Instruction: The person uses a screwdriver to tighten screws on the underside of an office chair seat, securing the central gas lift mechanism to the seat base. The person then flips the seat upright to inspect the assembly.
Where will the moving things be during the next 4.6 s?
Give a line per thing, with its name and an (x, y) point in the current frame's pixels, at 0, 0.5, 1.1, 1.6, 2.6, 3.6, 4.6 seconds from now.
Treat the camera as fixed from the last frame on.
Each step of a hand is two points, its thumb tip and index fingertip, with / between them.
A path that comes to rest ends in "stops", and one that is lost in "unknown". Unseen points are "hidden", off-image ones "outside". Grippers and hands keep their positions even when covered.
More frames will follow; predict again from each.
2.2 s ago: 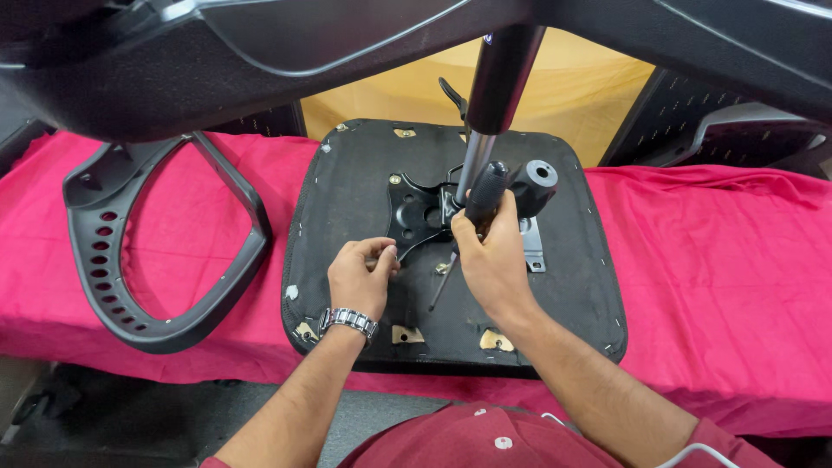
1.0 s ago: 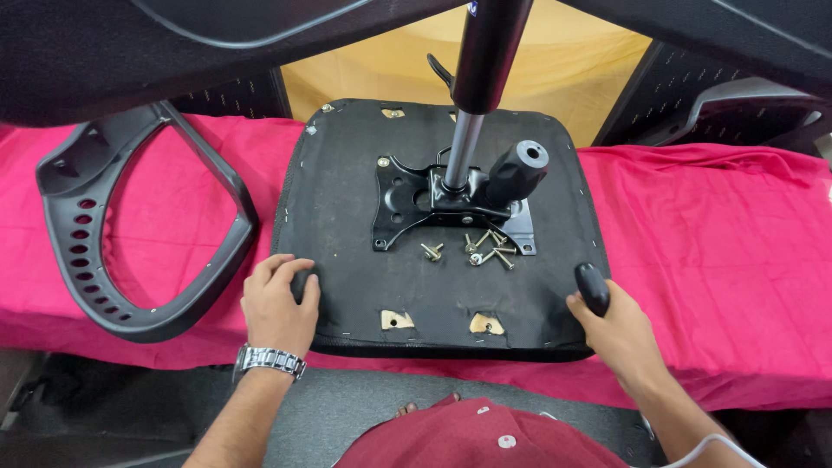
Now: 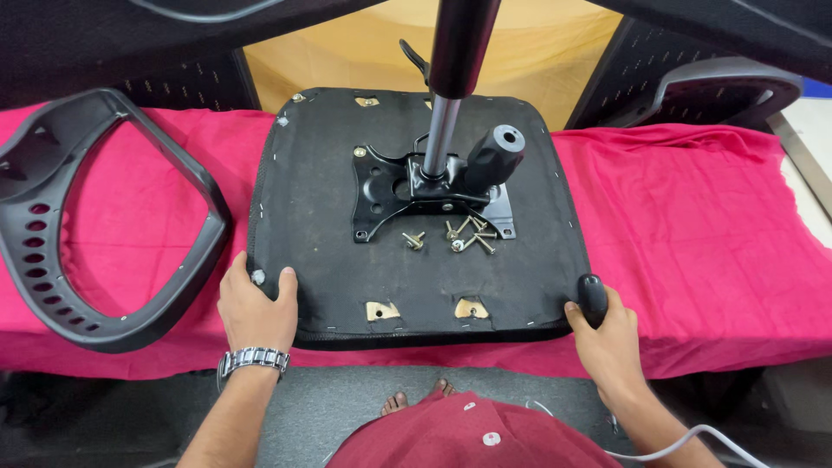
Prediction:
black-handled screwdriver: (594, 309) (598, 310) (601, 312) (596, 311) (594, 309) (598, 315) (620, 283)
left hand: (289, 271)/(241, 251) (286, 250)/(244, 246) (278, 264)/(247, 253) (428, 205)/(377, 160) (387, 165)/(376, 153) (286, 222)/(256, 257) (297, 246)/(275, 271)
right hand: (571, 305)/(593, 286) (572, 301)/(593, 281) (574, 305)/(594, 288) (571, 304)/(590, 282) (573, 301)/(582, 289) (567, 302)/(569, 309) (594, 272)/(598, 279)

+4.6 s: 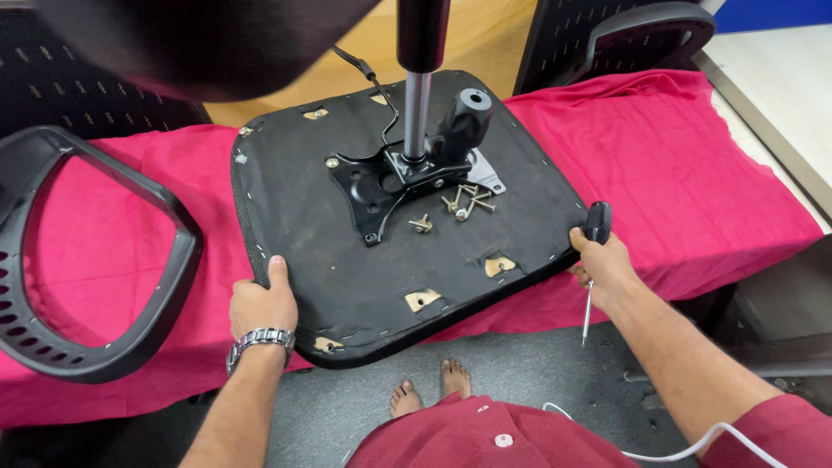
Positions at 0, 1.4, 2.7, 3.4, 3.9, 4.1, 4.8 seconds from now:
black-handled screwdriver: (597, 237) (576, 270) (581, 173) (601, 254) (638, 244) (665, 233) (644, 292)
black office chair seat with gas lift and base: (403, 208) (453, 204) (446, 193) (458, 191) (471, 188) (485, 189) (498, 198)
left hand: (277, 258)/(258, 288) (303, 177)/(275, 171) (308, 257)/(297, 274) (342, 238)/(326, 260) (369, 246)/(341, 273) (402, 259)/(369, 286) (334, 214)/(340, 223)
right hand: (572, 231)/(576, 237) (555, 260)/(556, 264) (564, 183)/(572, 173) (582, 255)/(611, 223) (613, 241)/(625, 235) (637, 229)/(648, 226) (620, 276)/(633, 275)

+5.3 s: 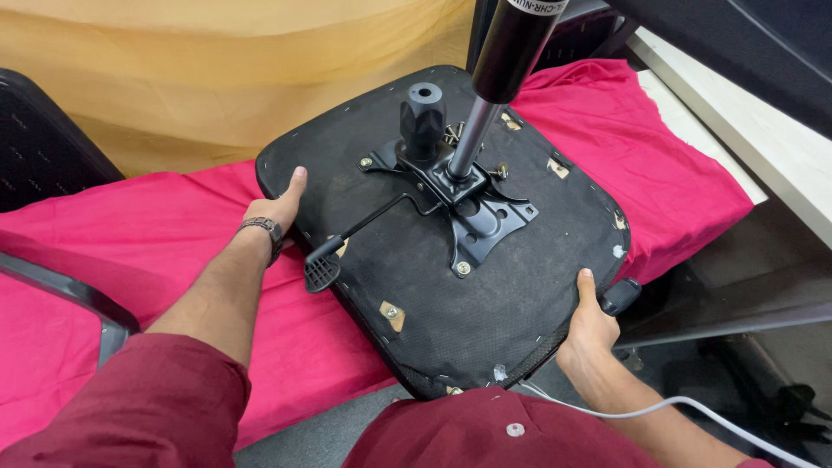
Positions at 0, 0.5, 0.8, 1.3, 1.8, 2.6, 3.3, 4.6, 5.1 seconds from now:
black-handled screwdriver: (614, 302) (623, 269) (604, 232) (516, 189) (496, 184) (519, 233) (551, 262) (559, 275) (560, 276)
black office chair seat with gas lift and base: (449, 214) (435, 210) (402, 217) (339, 243) (352, 242) (327, 236) stops
left hand: (302, 173)/(278, 216) (288, 200)/(272, 205) (237, 246)/(232, 244) (173, 352)/(163, 347) (216, 360)/(195, 368) (379, 369)/(389, 358) (511, 348)/(503, 339) (514, 341)/(503, 336) (514, 341)/(504, 337)
right hand: (587, 273)/(579, 289) (594, 248)/(596, 247) (568, 222)/(573, 217) (489, 190)/(493, 185) (476, 189)/(482, 191) (507, 227)/(495, 231) (539, 279)/(520, 264) (537, 310)/(519, 269) (534, 310)/(528, 273)

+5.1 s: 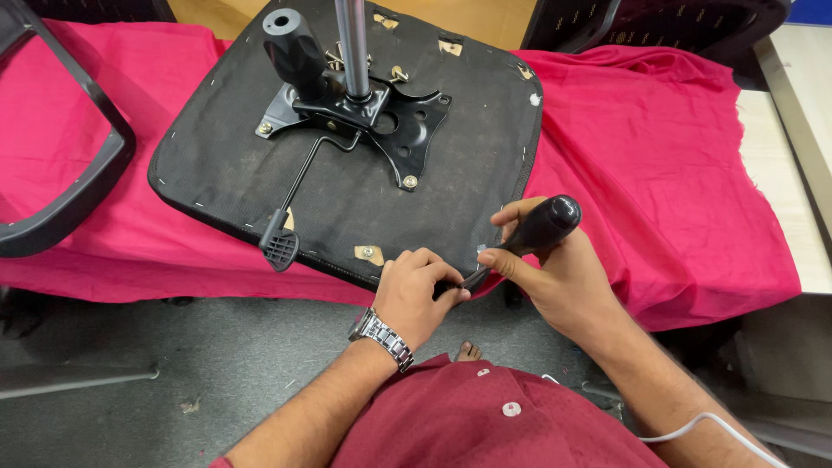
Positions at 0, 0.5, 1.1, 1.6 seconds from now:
black-handled screwdriver: (528, 235) (518, 239) (504, 235) (506, 217)
right hand: (483, 258)/(497, 220) (474, 264)/(488, 222) (467, 261)/(482, 212) (482, 251)/(498, 192)

